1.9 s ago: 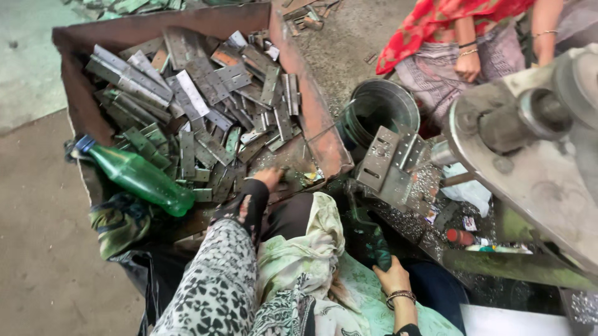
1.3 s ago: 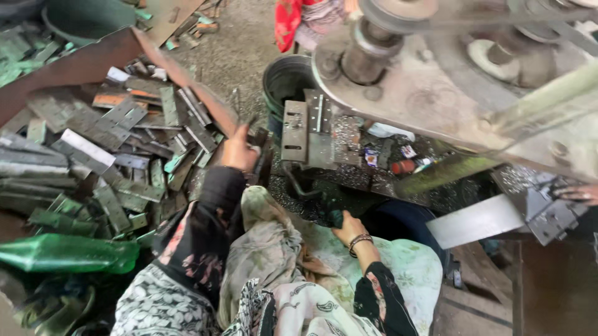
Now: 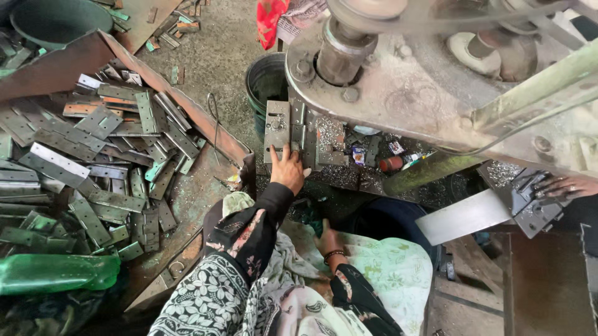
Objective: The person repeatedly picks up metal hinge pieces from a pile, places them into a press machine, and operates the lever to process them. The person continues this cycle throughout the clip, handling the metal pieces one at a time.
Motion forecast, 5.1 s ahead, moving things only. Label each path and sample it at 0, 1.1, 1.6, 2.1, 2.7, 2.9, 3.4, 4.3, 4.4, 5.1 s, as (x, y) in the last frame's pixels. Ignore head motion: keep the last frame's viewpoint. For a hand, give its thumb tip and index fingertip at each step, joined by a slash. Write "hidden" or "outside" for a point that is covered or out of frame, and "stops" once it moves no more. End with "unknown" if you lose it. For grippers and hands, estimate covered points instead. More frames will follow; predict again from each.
press lever with dark green wrapped handle: (314, 220) (321, 221) (323, 215) (317, 220) (321, 211) (321, 213) (331, 228) (320, 221) stops
steel hinge: (302, 126) (306, 122) (304, 113) (303, 109) (307, 156) (307, 155) (332, 157) (307, 148) stops
left hand: (306, 171)/(295, 165) (302, 141)/(300, 139) (301, 133)/(298, 135) (301, 128)/(298, 126) (299, 183)/(298, 173) (302, 177)/(304, 166) (305, 149)/(310, 143) (303, 170)/(298, 167) (308, 174)/(300, 167) (305, 169)/(298, 166)
right hand: (310, 233)/(321, 215) (320, 234)/(331, 215) (326, 235)/(333, 219) (314, 233)/(326, 214) (324, 231)/(332, 217) (320, 227)/(332, 210) (345, 168)/(352, 163) (321, 234)/(330, 213) (319, 232)/(328, 213) (314, 232)/(323, 215)

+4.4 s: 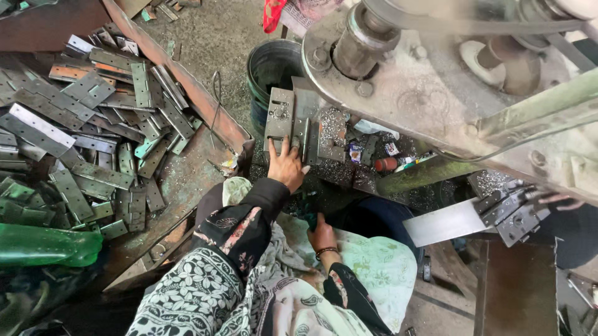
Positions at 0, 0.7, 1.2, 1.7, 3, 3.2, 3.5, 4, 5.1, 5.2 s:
press lever with dark green wrapped handle: (310, 215) (308, 213) (312, 215) (315, 210) (312, 209) (322, 201) (326, 198) (330, 200) (318, 203) (317, 202)
steel hinge: (305, 140) (305, 137) (305, 125) (307, 120) (308, 103) stops
steel hinge: hidden hidden hidden hidden hidden hidden hidden hidden (188, 146) (225, 144)
left hand: (304, 167)/(296, 159) (301, 162)/(294, 159) (302, 149)/(294, 147) (301, 141)/(298, 139) (305, 138)/(301, 135) (266, 140)/(260, 128) (167, 165)/(167, 162) (146, 176)/(147, 170) (184, 162)/(191, 148) (218, 162)/(228, 149)
right hand: (308, 227)/(318, 209) (303, 226)/(313, 210) (309, 229)/(321, 206) (317, 228)/(325, 215) (313, 222)/(320, 204) (329, 220)/(337, 206) (333, 218)/(341, 206) (336, 220)/(344, 210) (324, 224)/(334, 211) (322, 225)/(332, 210)

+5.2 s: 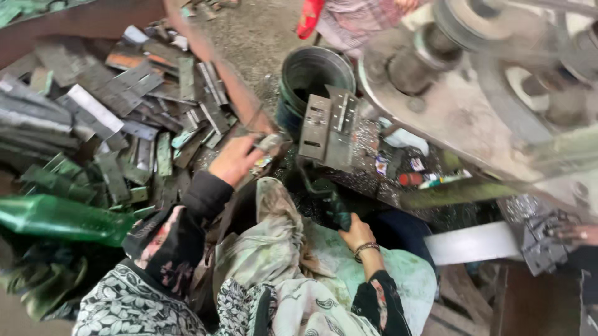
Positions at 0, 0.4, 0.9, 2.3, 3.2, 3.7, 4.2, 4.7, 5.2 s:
press lever with dark green wrapped handle: (337, 209) (337, 213) (336, 215) (333, 225) (338, 220) (329, 222) (331, 226) (336, 225) (331, 222)
steel hinge: (261, 143) (333, 149) (331, 148) (338, 137) (339, 130) (340, 125) (341, 120) (340, 115) (340, 113)
left hand: (252, 159)/(263, 148) (323, 171)/(341, 167) (318, 179)/(328, 167) (331, 157)/(325, 150) (336, 152)/(328, 146) (334, 158)/(326, 151) (330, 141)/(325, 137) (333, 133)/(328, 127) (333, 132)/(326, 128)
right hand: (340, 232)/(350, 218) (335, 232)/(345, 218) (332, 233)/(343, 220) (330, 238)/(343, 221) (335, 236)/(346, 219) (323, 232)/(337, 213) (326, 238)/(339, 221) (332, 238)/(344, 224) (324, 233)/(339, 211)

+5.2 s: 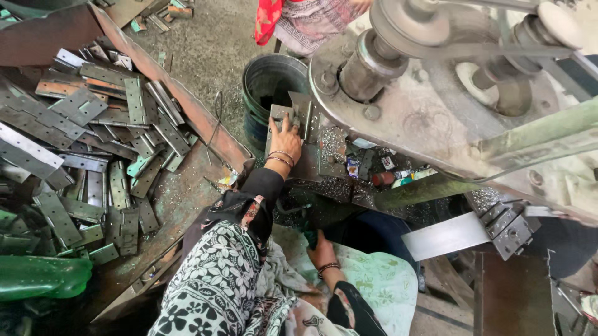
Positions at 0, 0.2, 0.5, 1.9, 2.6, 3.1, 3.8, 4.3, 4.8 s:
press lever with dark green wrapped handle: (310, 231) (314, 225) (315, 224) (308, 222) (310, 240) (312, 241) (313, 241) (313, 243) (329, 230)
steel hinge: (306, 119) (305, 135) (303, 162) (304, 163) (305, 153) (305, 142) (306, 132) (307, 120) (306, 120)
left hand: (301, 140)/(294, 136) (299, 160)/(291, 154) (292, 187)/(289, 176) (304, 191)/(294, 176) (304, 182)/(295, 169) (305, 167)/(294, 157) (305, 168)/(297, 157) (305, 154)/(297, 146) (245, 140)/(232, 134)
right hand: (304, 244)/(317, 219) (315, 243)/(324, 229) (314, 242)/(324, 228) (314, 206)/(313, 180) (307, 251)/(321, 238) (309, 257)/(325, 240) (311, 257)/(324, 244) (309, 252)/(322, 241) (337, 251)/(347, 237)

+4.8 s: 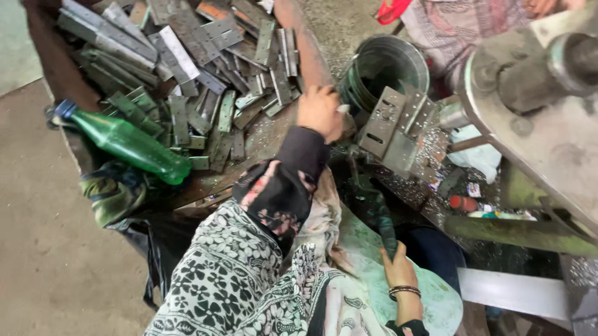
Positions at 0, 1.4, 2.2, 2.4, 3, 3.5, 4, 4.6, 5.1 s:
press lever with dark green wrapped handle: (383, 229) (381, 227) (381, 232) (381, 232) (363, 230) (364, 230) (372, 234) (371, 234) (380, 237)
steel hinge: hidden (253, 150) (384, 141) (384, 144) (388, 139) (393, 130) (397, 122) (401, 107) (398, 119)
left hand: (344, 111)/(335, 101) (247, 162)/(250, 145) (370, 176)/(374, 158) (368, 175)/(380, 160) (375, 165)/(379, 153) (377, 153)/(371, 149) (382, 141)/(382, 138) (390, 125)/(387, 124) (381, 137)/(380, 132)
right hand: (383, 250)/(397, 242) (378, 248)/(392, 242) (367, 243)/(381, 239) (366, 243)/(379, 239) (348, 240)/(368, 233) (349, 242)/(366, 237) (356, 247)/(371, 243) (353, 247)/(369, 242) (360, 247)/(375, 243)

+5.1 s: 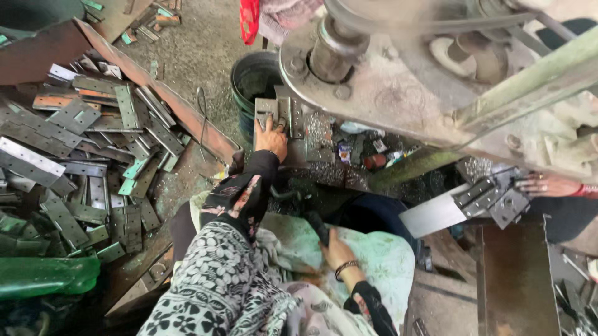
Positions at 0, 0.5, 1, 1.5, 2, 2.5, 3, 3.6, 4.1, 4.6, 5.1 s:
press lever with dark green wrapped handle: (319, 228) (319, 227) (314, 225) (314, 225) (312, 224) (315, 221) (317, 222) (311, 227) (316, 219) stops
steel hinge: (290, 119) (292, 154) (308, 160) (291, 148) (293, 143) (292, 134) (293, 123) (289, 107) (294, 110) stops
left hand: (284, 141)/(282, 136) (285, 177)/(283, 168) (281, 153)/(286, 144) (292, 168)/(284, 150) (292, 169)/(286, 160) (293, 156)/(286, 152) (290, 144)/(287, 140) (289, 128)/(287, 126) (269, 142)/(259, 135) (151, 223)/(140, 212) (151, 202)/(153, 195)
right hand: (319, 243)/(330, 232) (319, 239)/(331, 225) (322, 178)/(326, 171) (304, 179)/(302, 162) (310, 240)/(322, 224) (316, 238)/(327, 221) (319, 237)/(328, 222) (312, 238)/(323, 221) (328, 230)/(336, 215) (337, 226)/(344, 212) (338, 228)/(345, 212)

